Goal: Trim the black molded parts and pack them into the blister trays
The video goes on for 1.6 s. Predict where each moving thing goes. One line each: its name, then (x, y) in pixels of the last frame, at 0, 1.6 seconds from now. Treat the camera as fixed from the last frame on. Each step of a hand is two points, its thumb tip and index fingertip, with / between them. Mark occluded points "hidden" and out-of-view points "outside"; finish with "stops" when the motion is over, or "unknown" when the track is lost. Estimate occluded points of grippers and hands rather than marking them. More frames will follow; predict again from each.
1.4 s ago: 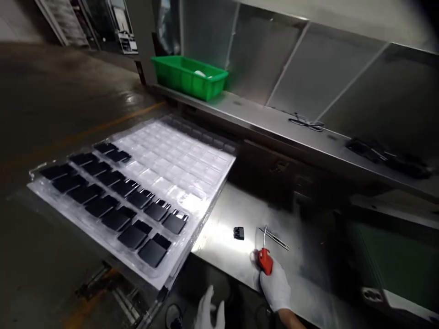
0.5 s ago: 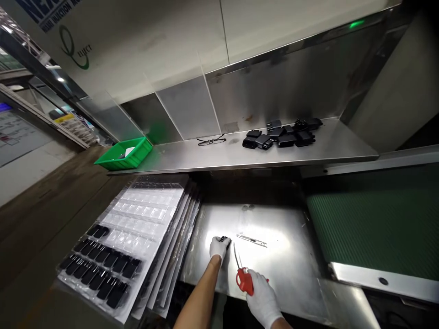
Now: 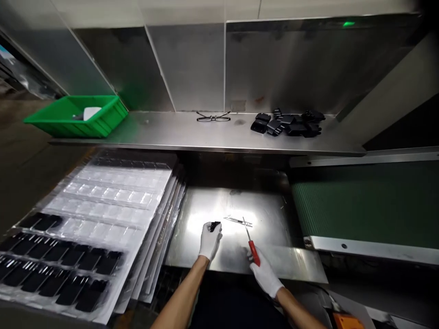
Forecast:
black molded part: (215, 226) (191, 244)
left hand: (221, 222)/(218, 223) (180, 243)/(197, 235)

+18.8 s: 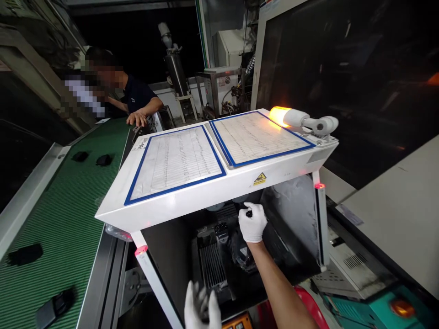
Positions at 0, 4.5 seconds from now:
left hand: (206, 290)/(189, 278) (183, 268)/(184, 254)
right hand: (247, 206)/(244, 200) (254, 222)/(244, 216)

